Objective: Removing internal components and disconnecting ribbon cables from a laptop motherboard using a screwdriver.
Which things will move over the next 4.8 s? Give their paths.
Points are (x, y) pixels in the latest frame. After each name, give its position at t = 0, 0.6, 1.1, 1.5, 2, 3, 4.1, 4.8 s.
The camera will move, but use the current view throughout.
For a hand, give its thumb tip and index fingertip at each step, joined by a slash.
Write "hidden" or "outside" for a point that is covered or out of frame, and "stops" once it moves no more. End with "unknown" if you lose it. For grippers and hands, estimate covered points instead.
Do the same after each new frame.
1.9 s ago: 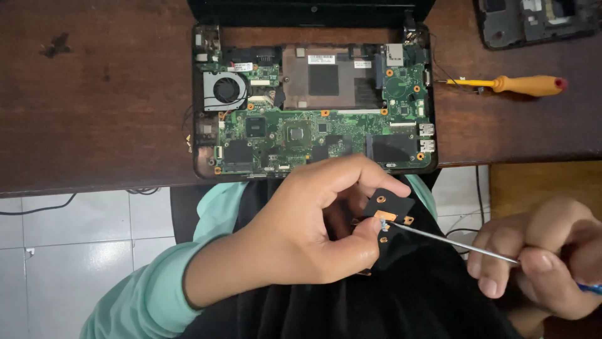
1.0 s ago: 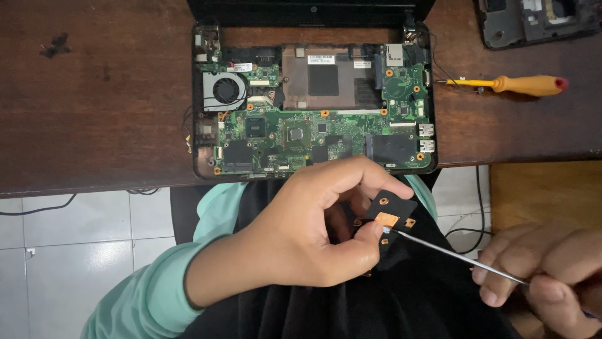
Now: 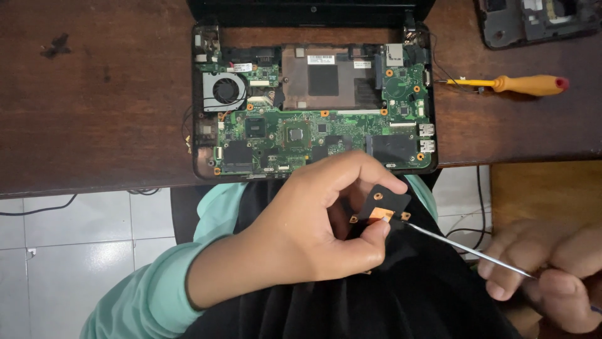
copper and black heatsink plate: (376, 226) (376, 227) (376, 228) (380, 232) (382, 232) (383, 232) (386, 233) (389, 233)
screwdriver with clear blue handle: (533, 277) (526, 276) (530, 279) (527, 280) (523, 282) (526, 279) (528, 265) (527, 265)
left hand: (381, 229)/(399, 194) (384, 230)/(398, 195) (385, 222)/(401, 196) (389, 226)/(408, 199) (389, 227)/(410, 198) (389, 218)/(411, 191) (388, 222)/(415, 188) (394, 224)/(420, 183)
right hand: (556, 274)/(557, 286) (541, 270)/(540, 299) (543, 273)/(540, 303) (545, 275)/(548, 286) (538, 277)/(547, 285) (546, 272)/(549, 283) (533, 256)/(542, 260) (535, 253)/(565, 267)

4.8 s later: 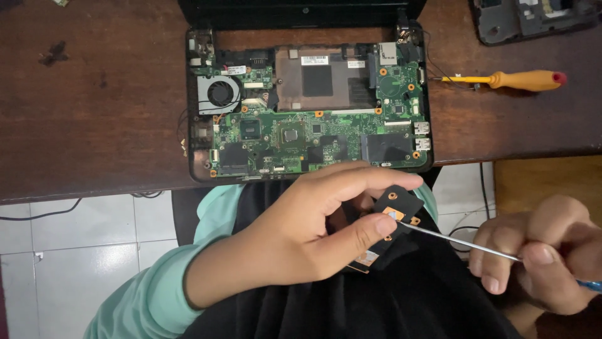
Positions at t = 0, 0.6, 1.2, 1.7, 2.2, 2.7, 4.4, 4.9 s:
copper and black heatsink plate: (386, 232) (386, 231) (385, 232) (385, 230) (384, 231) (384, 231) (377, 216) (377, 221)
screwdriver with clear blue handle: (527, 262) (526, 261) (524, 257) (533, 252) (526, 251) (520, 252) (593, 158) (596, 129)
small grey thermal pad: (392, 216) (392, 219) (390, 219) (390, 218) (390, 218) (389, 218) hidden (379, 216)
left hand: (390, 222)/(415, 181) (388, 229)/(416, 191) (384, 218)/(411, 199) (386, 225)/(411, 201) (385, 216)/(411, 200) (382, 215)/(410, 199) (390, 220)/(397, 200) (381, 226)/(401, 202)
right hand: (535, 250)/(566, 263) (538, 249)/(547, 258) (533, 243)/(559, 260) (540, 236)/(568, 254) (534, 236)/(561, 251) (526, 236)/(538, 252) (597, 204)/(585, 231) (594, 202)/(585, 221)

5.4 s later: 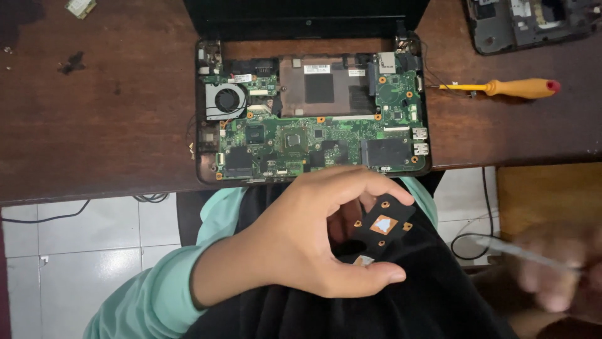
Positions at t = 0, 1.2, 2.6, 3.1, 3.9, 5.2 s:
copper and black heatsink plate: (377, 234) (378, 229) (345, 127) (342, 122) (379, 103) (237, 104)
screwdriver with clear blue handle: (560, 266) outside (574, 114) stops
small grey thermal pad: (383, 224) (386, 219) hidden hidden hidden (233, 81)
left hand: (396, 281)/(406, 207) (366, 246)/(420, 190) (282, 138)/(294, 116) (287, 133)/(288, 115) (313, 155)/(313, 133) (191, 85)/(267, 103)
right hand: (588, 277)/(572, 289) (581, 144)/(586, 125) (388, 135)/(401, 141) (386, 123)/(392, 111) (397, 129)/(423, 91) (369, 142)/(382, 136)

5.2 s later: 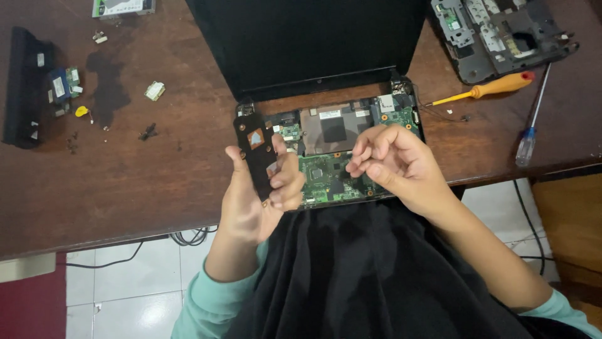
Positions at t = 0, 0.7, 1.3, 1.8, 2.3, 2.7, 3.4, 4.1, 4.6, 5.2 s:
copper and black heatsink plate: (261, 154) (314, 168) (312, 169) (309, 171) (305, 172) (306, 172) (309, 174) (322, 184) (329, 165) (354, 157)
left hand: (226, 147)/(283, 149) (324, 184)/(308, 155) (321, 182)/(305, 157) (314, 183)/(303, 161) (287, 194)/(272, 160) (284, 186)/(275, 166) (287, 185)/(278, 163) (311, 176)/(311, 160) (326, 160)/(328, 134) (328, 168)/(329, 161)
right hand: (368, 166)/(378, 159) (369, 157)/(377, 148) (371, 157)/(377, 148) (372, 156)/(378, 148) (371, 157)/(374, 150) (371, 157)/(373, 150) (370, 158)/(371, 150) (343, 185)/(342, 179) (346, 180)/(349, 164) (355, 173)/(362, 145)

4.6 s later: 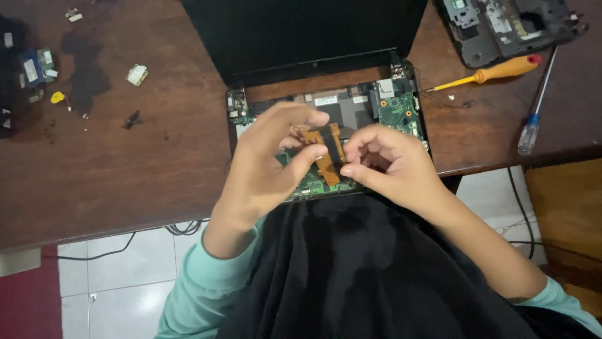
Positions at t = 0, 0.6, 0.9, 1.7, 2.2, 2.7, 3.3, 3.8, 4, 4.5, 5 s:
copper and black heatsink plate: (326, 153) (353, 144) (320, 160) (308, 157) (303, 159) stops
left hand: (323, 147)/(326, 119) (325, 156)/(327, 148) (300, 148)/(306, 145) (279, 175)/(270, 153) (273, 174)/(264, 153) (272, 176)/(264, 155) (270, 175)/(263, 156) (269, 175)/(265, 157) (269, 176)/(265, 159) (276, 181)/(273, 160) (285, 178)/(284, 171)
right hand: (344, 169)/(347, 152) (353, 161)/(361, 131) (338, 172)/(339, 131) (328, 171)/(325, 141) (323, 170)/(319, 142) (330, 170)/(324, 143) (332, 169)/(324, 146) (331, 169)/(323, 152) (331, 169)/(323, 153) (330, 171)/(324, 152) (328, 174)/(324, 152)

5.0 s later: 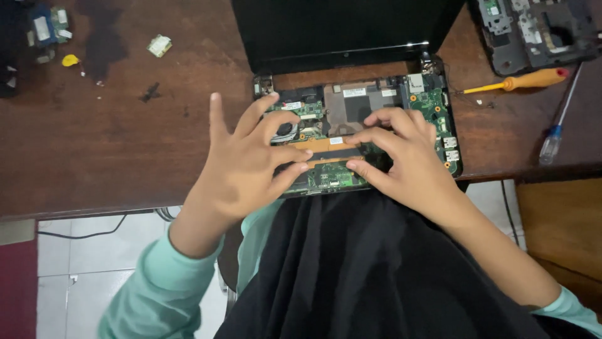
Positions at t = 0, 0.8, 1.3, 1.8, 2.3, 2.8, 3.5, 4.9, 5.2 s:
copper and black heatsink plate: (325, 151) (323, 152) (324, 150) (324, 153) (325, 152) (324, 150) (322, 128) stops
left hand: (308, 167)/(306, 160) (302, 160)/(326, 83) (299, 158)/(344, 88) (308, 149)/(313, 87) (305, 203)/(301, 123) (305, 202)/(299, 136) (306, 201)/(297, 120) (308, 202)/(309, 153) (306, 198)/(307, 153)
right hand: (349, 166)/(348, 145) (348, 168)/(354, 143) (347, 167)/(359, 134) (354, 169)/(352, 134) (355, 167)/(354, 137) (358, 162)/(351, 144) (356, 121)/(356, 118) stops

